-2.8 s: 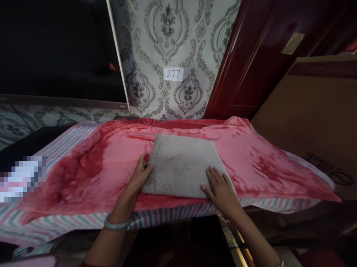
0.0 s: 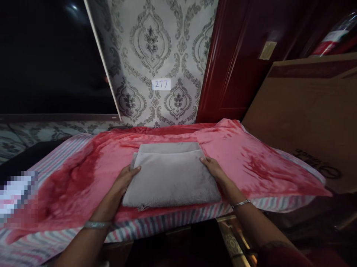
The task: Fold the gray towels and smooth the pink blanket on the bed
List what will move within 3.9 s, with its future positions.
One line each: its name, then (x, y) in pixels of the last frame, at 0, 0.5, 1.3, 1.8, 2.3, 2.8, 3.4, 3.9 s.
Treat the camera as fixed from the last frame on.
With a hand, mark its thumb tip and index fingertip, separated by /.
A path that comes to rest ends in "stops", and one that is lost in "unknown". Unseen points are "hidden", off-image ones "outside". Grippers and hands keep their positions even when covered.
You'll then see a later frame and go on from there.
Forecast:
left hand: (144, 168)/(142, 168) (142, 160)/(138, 161) (142, 156)/(140, 150) (170, 175)/(170, 161) (149, 165)/(149, 154) (133, 159)/(133, 162) (141, 157)/(139, 160) (142, 156)/(138, 161)
right hand: (198, 158)/(198, 162) (200, 159)/(199, 154) (199, 157)/(197, 153) (178, 169)/(179, 157) (178, 169)/(179, 157) (179, 170)/(179, 159) (202, 154)/(197, 151) (199, 155)/(199, 155)

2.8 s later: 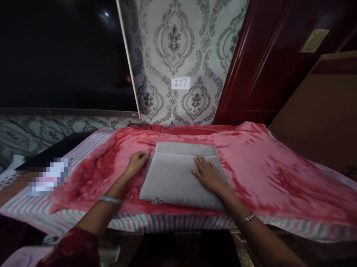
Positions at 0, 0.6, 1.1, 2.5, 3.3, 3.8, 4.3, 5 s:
left hand: (149, 154)/(149, 157) (157, 154)/(154, 156) (157, 152)/(154, 157) (158, 152)/(154, 154) (155, 152)/(155, 153) (185, 179)/(187, 165) (165, 163)/(165, 153) (189, 160)/(188, 150)
right hand: (193, 171)/(193, 159) (219, 157)/(213, 153) (216, 157)/(216, 158) (218, 158)/(217, 158) (221, 159)/(219, 158) (197, 169)/(199, 158) (199, 168)/(200, 158) unknown

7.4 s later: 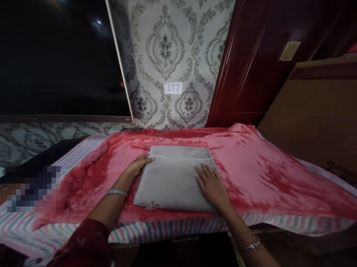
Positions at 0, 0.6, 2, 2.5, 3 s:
right hand: (198, 179)/(196, 168) (198, 179)/(196, 168) (214, 165)/(213, 158) (208, 159)/(207, 160) (207, 156)/(208, 160)

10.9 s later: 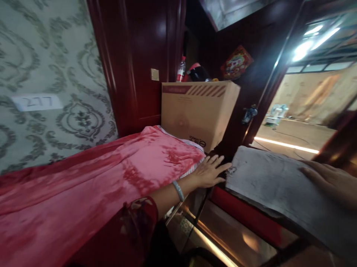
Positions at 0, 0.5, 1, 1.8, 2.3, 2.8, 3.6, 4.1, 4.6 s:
pink fleece blanket: (75, 197) (75, 197) (75, 197) (75, 197) (42, 238) (48, 237) (87, 214) (111, 209) (90, 219)
left hand: (225, 180)/(230, 165) (124, 195)/(129, 182) (99, 218)/(104, 202) outside unknown

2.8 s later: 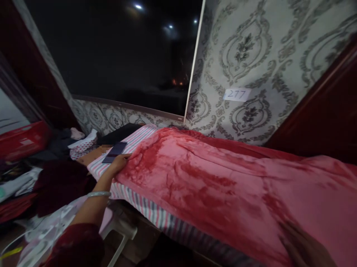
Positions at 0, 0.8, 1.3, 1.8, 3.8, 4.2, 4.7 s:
pink fleece blanket: (229, 189) (232, 189) (220, 188) (228, 191) (219, 180) (221, 177) (218, 176)
left hand: (129, 160)/(135, 158) (114, 147)/(113, 148) unknown
right hand: (285, 247)/(278, 227) (308, 265)/(291, 249) outside/(302, 261) (290, 223)/(278, 218) (262, 165)/(256, 162) (263, 160)/(256, 158) (254, 158)/(248, 148)

